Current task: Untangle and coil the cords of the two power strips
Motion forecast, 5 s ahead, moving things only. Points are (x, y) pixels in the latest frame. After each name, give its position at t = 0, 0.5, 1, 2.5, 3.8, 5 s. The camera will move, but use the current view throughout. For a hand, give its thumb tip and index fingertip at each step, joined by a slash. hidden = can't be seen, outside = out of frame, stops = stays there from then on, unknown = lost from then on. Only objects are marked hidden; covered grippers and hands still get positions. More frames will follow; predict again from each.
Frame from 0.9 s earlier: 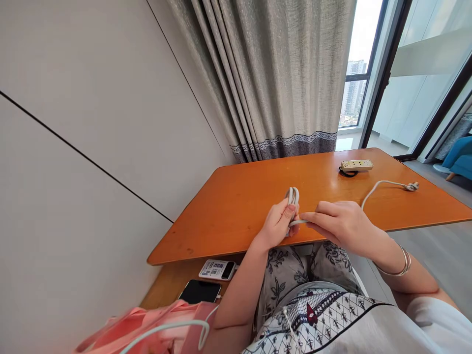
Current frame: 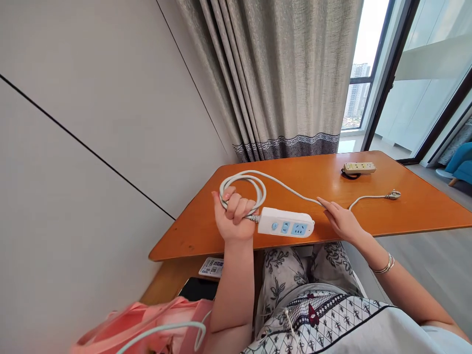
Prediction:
white power strip with blue sockets and cord: (282, 220) (289, 216) (310, 241) (282, 213) (308, 250) (299, 239)
left hand: (212, 189)/(227, 202) (262, 189)/(276, 204) (288, 204)/(295, 226) (222, 185)/(245, 201) (282, 205)/(292, 228) (286, 193)/(301, 204)
right hand: (325, 210)/(316, 198) (306, 240)/(300, 234) (299, 204)/(297, 200) (326, 210)/(320, 204) (304, 208)/(299, 207) (316, 199)/(316, 191)

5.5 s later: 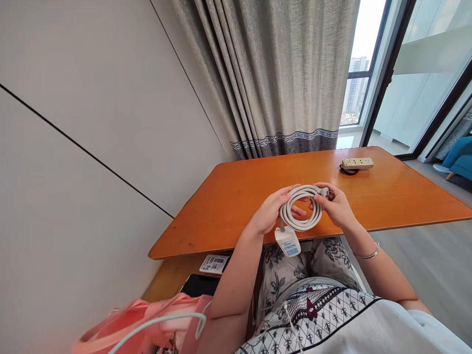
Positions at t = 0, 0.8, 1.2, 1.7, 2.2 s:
white power strip with blue sockets and cord: (291, 234) (302, 224) (301, 239) (311, 206) (315, 209)
left hand: (295, 192)/(303, 190) (277, 167)/(273, 186) (278, 171)/(275, 185) (300, 191)/(300, 199) (308, 197)/(305, 209)
right hand: (313, 196)/(313, 188) (308, 221)/(297, 209) (313, 265)/(292, 237) (325, 199)/(323, 182) (318, 199)/(318, 191)

